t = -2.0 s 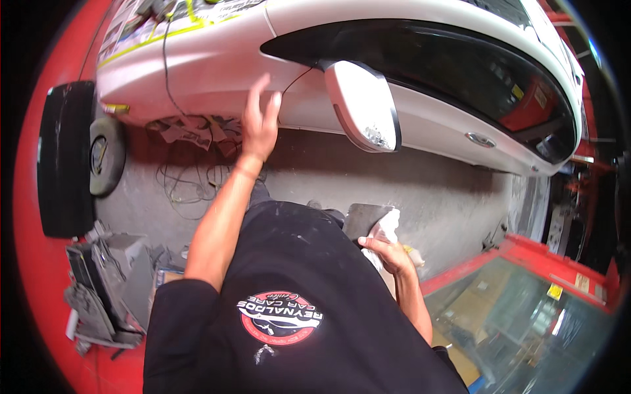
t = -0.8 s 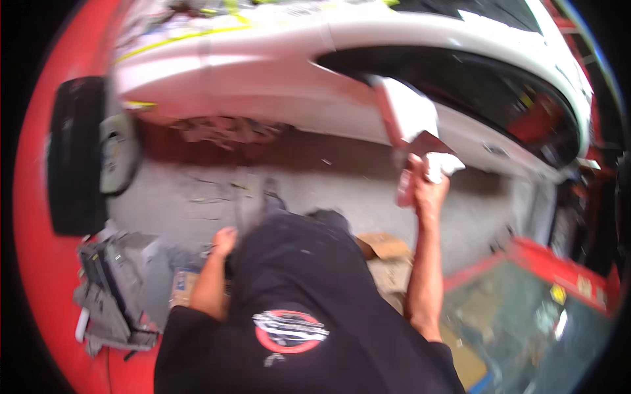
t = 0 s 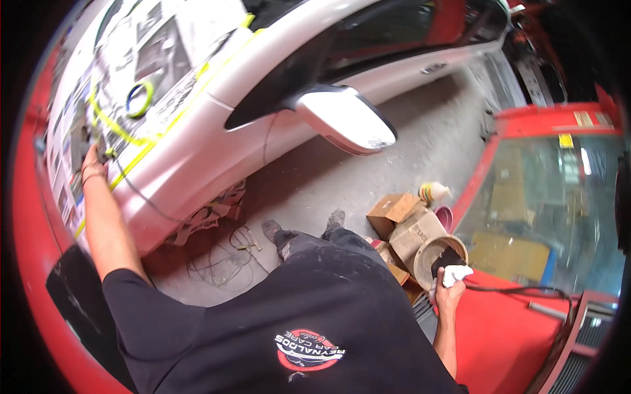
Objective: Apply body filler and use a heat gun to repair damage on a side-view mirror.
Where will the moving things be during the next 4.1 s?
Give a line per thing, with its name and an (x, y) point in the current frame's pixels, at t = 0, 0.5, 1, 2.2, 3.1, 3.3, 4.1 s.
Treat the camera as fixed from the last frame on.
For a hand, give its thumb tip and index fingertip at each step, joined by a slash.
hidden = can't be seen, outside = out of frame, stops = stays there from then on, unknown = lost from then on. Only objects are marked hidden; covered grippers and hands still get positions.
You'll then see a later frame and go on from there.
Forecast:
dusty gray heat gun: (83, 146) (99, 170) (360, 242) (392, 251) (362, 245) (356, 246) (356, 239)
metal putty scraper with white rag: (452, 268) (442, 236) (428, 163) (426, 150) (397, 141) (414, 154) (408, 154)
left hand: (95, 139)/(98, 141) (127, 198)/(127, 186) (305, 265)/(294, 250) (383, 281)/(372, 269) (350, 276)/(345, 266) (359, 278)/(350, 265) (342, 265)/(335, 255)
right hand: (442, 270)/(444, 279) (433, 238)/(437, 244) (420, 172)/(429, 183) (421, 158)/(424, 166) (393, 151)/(394, 149) (405, 158)/(406, 159) (401, 158)/(404, 159)

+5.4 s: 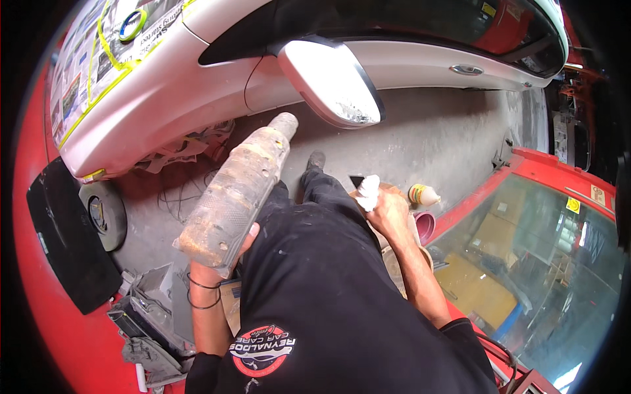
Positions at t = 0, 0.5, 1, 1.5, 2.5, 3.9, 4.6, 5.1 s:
dusty gray heat gun: (237, 192) (293, 218) (337, 212) (322, 210) (313, 213) (271, 198) (243, 152) (231, 149)
metal putty scraper with white rag: (365, 190) (371, 212) (380, 193) (410, 147) (410, 126) (380, 96) (372, 100) (377, 117)
left hand: (253, 229)/(242, 212) (309, 262)/(299, 236) (339, 255)/(334, 227) (324, 253)/(319, 230) (315, 251)/(303, 223) (275, 244)/(263, 228) (257, 196)/(252, 174) (242, 187)/(237, 171)
right hand: (368, 203)/(370, 196) (365, 223)/(365, 220) (377, 200)/(378, 201) (400, 154)/(400, 155) (400, 130)/(401, 135) (374, 109)/(379, 103) (365, 110)/(366, 110) (364, 119)/(365, 120)

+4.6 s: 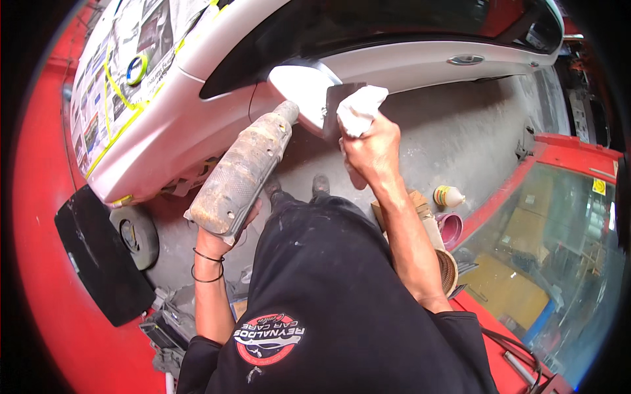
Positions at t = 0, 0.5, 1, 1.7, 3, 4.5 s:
dusty gray heat gun: (242, 172) (231, 171) (238, 191) (232, 188) (233, 178) (206, 208)
metal putty scraper with white rag: (351, 110) (358, 126) (374, 141) (351, 126) (369, 171) (391, 113)
left hand: (257, 210)/(251, 191) (244, 203)/(237, 189) (243, 221)/(234, 206) (242, 223)/(238, 206) (236, 213)/(233, 197) (219, 236)/(207, 215)
right hand: (345, 121)/(347, 121) (344, 129)/(348, 130) (359, 146)/(368, 155) (340, 144)/(343, 135) (355, 166)/(362, 173) (373, 121)/(383, 130)

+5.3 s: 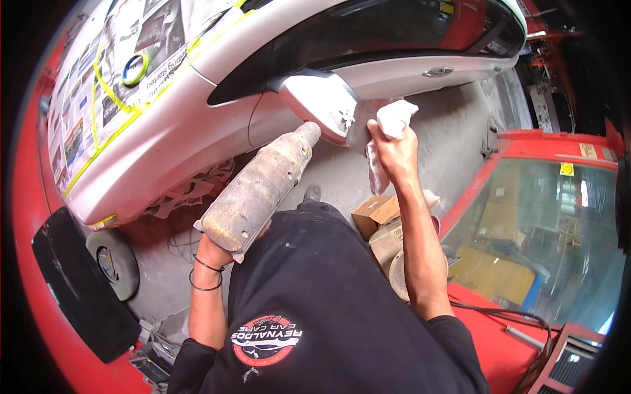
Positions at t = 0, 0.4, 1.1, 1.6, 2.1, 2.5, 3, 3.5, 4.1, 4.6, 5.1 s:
dusty gray heat gun: (260, 189) (218, 192) (269, 227) (278, 199) (307, 194) (309, 213) (295, 232) (265, 250) (368, 220) (366, 217) (370, 214)
metal putty scraper with white rag: (382, 121) (409, 116) (370, 132) (370, 117) (377, 102) (374, 73) (339, 97) (355, 174) (410, 207) (397, 187) (398, 190)
left hand: (264, 225)/(260, 204) (240, 225)/(232, 216) (310, 230)/(290, 224) (312, 215)/(296, 208) (343, 206)/(327, 203) (339, 222)/(321, 219) (311, 257)/(298, 248) (294, 267)/(277, 261) (387, 242)/(375, 231) (385, 237)/(375, 230) (387, 235)/(378, 224)
right hand: (371, 118)/(377, 120) (397, 116)/(402, 125) (372, 133)/(358, 135) (370, 119)/(353, 116) (382, 103)/(368, 101) (380, 81)/(379, 80) (344, 102)/(347, 95) (360, 180)/(360, 170) (412, 218)/(412, 211) (399, 198)/(399, 194) (399, 201)/(398, 199)

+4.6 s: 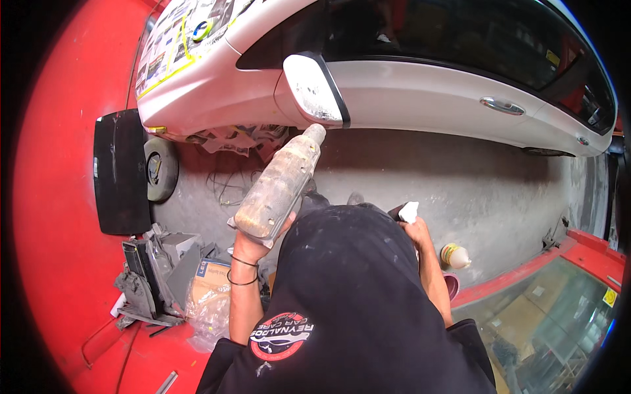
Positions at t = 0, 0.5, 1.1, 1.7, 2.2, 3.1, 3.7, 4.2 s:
dusty gray heat gun: (280, 184) (290, 186) (281, 178) (266, 172) (243, 148) (237, 145) (225, 127) (223, 113)
metal putty scraper with white rag: (404, 213) (403, 216) (402, 216) (412, 190) (345, 173) (309, 125) (317, 129) (310, 120)
left hand: (293, 217)/(286, 204) (301, 218)/(295, 201) (292, 212)/(285, 200) (276, 201)/(271, 189) (232, 175)/(235, 159) (224, 171)/(226, 156) (222, 155)/(225, 139) (215, 142)/(224, 123)
right hand: (400, 225)/(403, 222) (396, 227)/(400, 227) (396, 227)/(400, 225) (406, 192)/(410, 197) (337, 169)/(340, 179) (302, 124)/(307, 124) (306, 139)/(312, 131) (300, 123)/(304, 122)

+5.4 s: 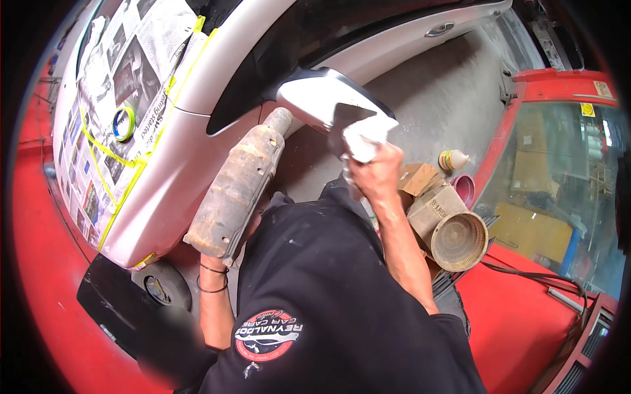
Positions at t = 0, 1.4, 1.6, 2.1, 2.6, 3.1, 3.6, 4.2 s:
dusty gray heat gun: (237, 185) (243, 192) (237, 189) (252, 184) (246, 172) (237, 171) (225, 182) (272, 187)
metal putty scraper with white rag: (359, 132) (361, 143) (360, 135) (372, 123) (382, 121) (376, 103) (372, 118) (441, 156)
left hand: (254, 218)/(245, 195) (257, 229)/(244, 198) (255, 227)/(241, 198) (262, 219)/(253, 191) (261, 204)/(255, 183) (256, 209)/(251, 190) (245, 213)/(238, 194) (272, 223)/(262, 202)
right hand: (349, 150)/(355, 138) (351, 147)/(355, 149) (351, 140)/(356, 145) (361, 125)/(369, 131) (370, 117)/(375, 117) (368, 111)/(375, 113) (356, 120)/(364, 119) (439, 165)/(442, 165)

